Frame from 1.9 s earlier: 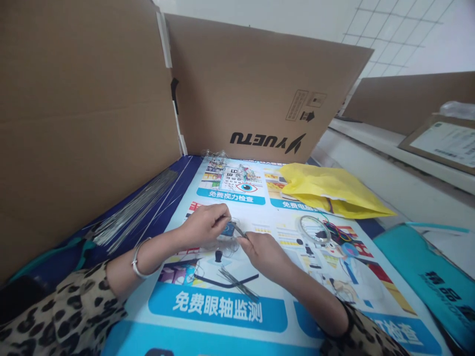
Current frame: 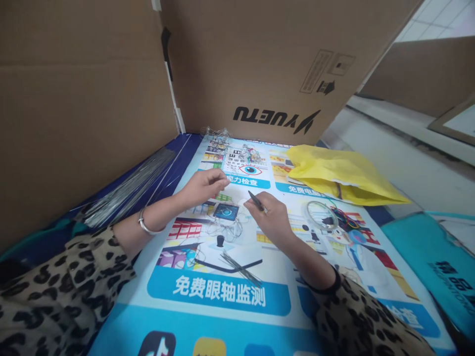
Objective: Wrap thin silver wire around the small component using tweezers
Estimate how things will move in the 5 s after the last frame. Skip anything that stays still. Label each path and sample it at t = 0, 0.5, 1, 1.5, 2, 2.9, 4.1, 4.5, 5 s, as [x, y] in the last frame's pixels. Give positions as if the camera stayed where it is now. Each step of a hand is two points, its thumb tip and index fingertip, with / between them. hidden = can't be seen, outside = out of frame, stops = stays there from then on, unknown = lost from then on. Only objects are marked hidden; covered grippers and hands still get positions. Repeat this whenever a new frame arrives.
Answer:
metal tweezer-like pliers: [257, 203] [245, 208] stops
thin silver wire piece: [235, 185] [233, 203] [232, 205] [231, 207] [234, 207] [236, 208] stops
left hand: [230, 182]/[225, 189] [233, 199]/[227, 204] [232, 201]/[224, 207] [231, 201]/[224, 208] [229, 207]/[228, 209] [230, 212]/[230, 212] [229, 211]/[228, 211] [230, 211]/[232, 209] [229, 213]/[233, 212]
right hand: [247, 203]/[249, 206] [243, 208]/[242, 210] stops

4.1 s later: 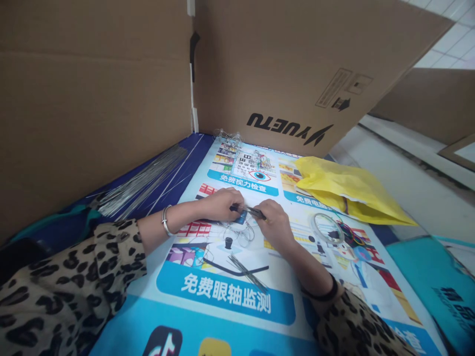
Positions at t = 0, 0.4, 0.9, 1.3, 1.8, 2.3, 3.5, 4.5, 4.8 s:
metal tweezer-like pliers: [257, 213] [256, 213] [256, 213] [257, 214] [257, 214] [256, 211] [256, 217] [246, 219] [246, 219]
right hand: [255, 213]/[251, 213] [255, 213]/[251, 213] [255, 213]/[251, 214] [258, 214]/[252, 214] [257, 213]/[251, 213] [255, 211]/[249, 211] [260, 223]/[256, 214] [250, 224]/[254, 219] [250, 224]/[255, 220]

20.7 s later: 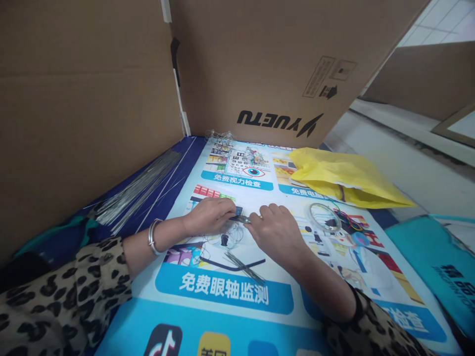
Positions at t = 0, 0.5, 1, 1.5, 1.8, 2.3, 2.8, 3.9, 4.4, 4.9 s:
metal tweezer-like pliers: [244, 220] [246, 218] [246, 218] [245, 218] [245, 218] [246, 219] [248, 216] [245, 216] [254, 216] [254, 213]
thin silver wire piece: [234, 218] [235, 217] [235, 216] [235, 216] [235, 216] [234, 216] [234, 213] [234, 213] [232, 208] [234, 207]
right hand: [248, 223]/[256, 224] [250, 222]/[257, 222] [250, 222]/[257, 221] [249, 222]/[257, 222] [249, 222]/[256, 222] [249, 222]/[257, 222] [252, 220]/[259, 219] [246, 220]/[254, 220] [255, 220]/[261, 217] [256, 217]/[261, 213]

